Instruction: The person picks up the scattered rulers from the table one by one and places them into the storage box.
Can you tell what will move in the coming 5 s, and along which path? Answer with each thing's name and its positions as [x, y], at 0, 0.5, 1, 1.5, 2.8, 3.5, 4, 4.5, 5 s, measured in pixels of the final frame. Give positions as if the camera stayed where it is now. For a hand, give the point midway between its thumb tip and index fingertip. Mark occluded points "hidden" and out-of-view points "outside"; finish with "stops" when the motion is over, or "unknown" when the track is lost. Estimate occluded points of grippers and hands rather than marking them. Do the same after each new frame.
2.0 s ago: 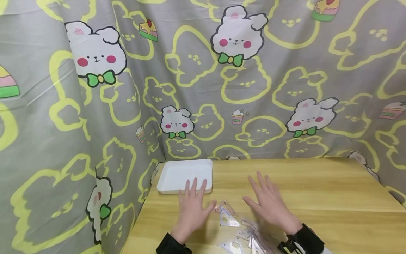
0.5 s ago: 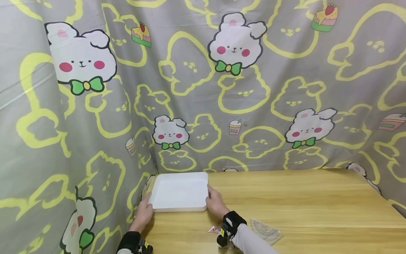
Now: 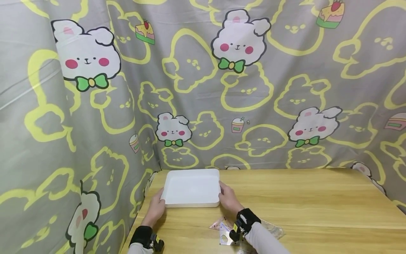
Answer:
white storage tray: [192, 188] [206, 188] [219, 189] [235, 191] [252, 189] stops
clear triangle ruler: [225, 236] [225, 236] [225, 236] [225, 236] [225, 236] [226, 235] [227, 231] [244, 202] [260, 194]
left hand: [168, 193] [181, 194] [193, 196] [208, 196] [234, 230] [231, 239] [231, 229] [244, 201] [259, 193]
right hand: [224, 188] [239, 188] [253, 190] [270, 191] [241, 214] [236, 241] [236, 231] [253, 196] [269, 186]

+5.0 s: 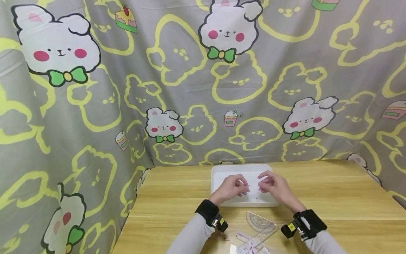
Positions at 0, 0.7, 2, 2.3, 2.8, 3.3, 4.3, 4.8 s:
clear triangle ruler: [254, 190] [270, 195] stops
pink triangle ruler: [223, 235] hidden hidden hidden hidden hidden [229, 220] [231, 209]
left hand: [252, 189] [269, 197] [248, 227] [241, 237] [230, 238] [234, 241] [230, 205] [228, 197]
right hand: [263, 182] [272, 187] [261, 218] [257, 228] [238, 240] [239, 241] [238, 222] [245, 210]

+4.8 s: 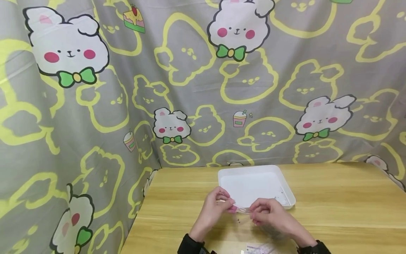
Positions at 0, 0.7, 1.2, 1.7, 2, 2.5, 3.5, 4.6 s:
pink triangle ruler: [242, 214] [247, 196] stops
clear straight ruler: hidden hidden hidden hidden hidden [250, 249] [244, 253] [225, 228]
left hand: [237, 200] [246, 193] [248, 193] [247, 191] [251, 223] outside outside [220, 221]
right hand: [255, 215] [259, 192] [260, 193] [266, 191] [268, 217] outside outside [237, 238]

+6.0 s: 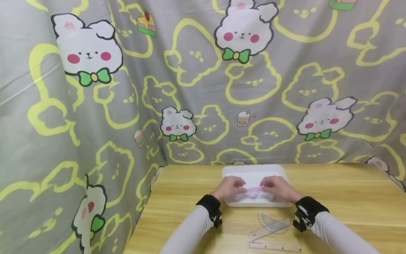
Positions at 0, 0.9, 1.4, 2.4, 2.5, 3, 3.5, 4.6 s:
clear bluish straight ruler: [266, 231] [266, 231] [263, 239] [259, 219] [259, 216] [252, 198] [254, 185] [254, 178]
left hand: [250, 188] [256, 228] [265, 239] [256, 218] [255, 214] [248, 196] [249, 187] [250, 179]
right hand: [266, 189] [266, 220] [270, 236] [274, 223] [273, 219] [269, 201] [269, 187] [268, 177]

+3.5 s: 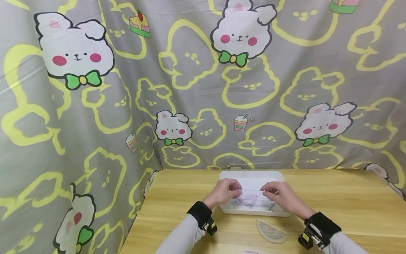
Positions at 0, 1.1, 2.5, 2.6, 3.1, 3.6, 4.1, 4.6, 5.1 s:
clear bluish straight ruler: [251, 193] [251, 185] [254, 189] stops
clear protractor: [271, 231] [271, 231] [271, 231] [271, 233] [271, 239] [269, 235] [260, 216] [243, 199] [234, 196]
left hand: [246, 193] [247, 185] [277, 237] [275, 238] [275, 244] [272, 237] [259, 213] [243, 190] [240, 184]
right hand: [266, 194] [266, 183] [277, 239] [278, 240] [280, 245] [278, 241] [270, 216] [255, 204] [244, 200]

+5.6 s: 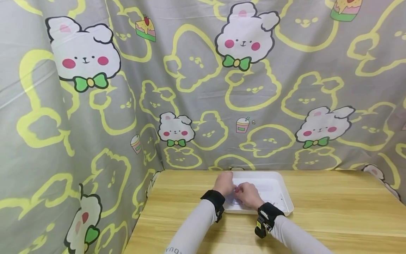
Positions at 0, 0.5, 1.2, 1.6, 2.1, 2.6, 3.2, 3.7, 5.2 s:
clear straight ruler with purple markings: outside outside outside outside outside outside [262, 242] [256, 209] [249, 200]
left hand: [238, 185] [241, 186] [246, 227] outside outside [258, 251] [255, 237] [254, 206] [244, 202]
right hand: [241, 195] [246, 199] [266, 237] outside outside outside [278, 243] [266, 212] [261, 203]

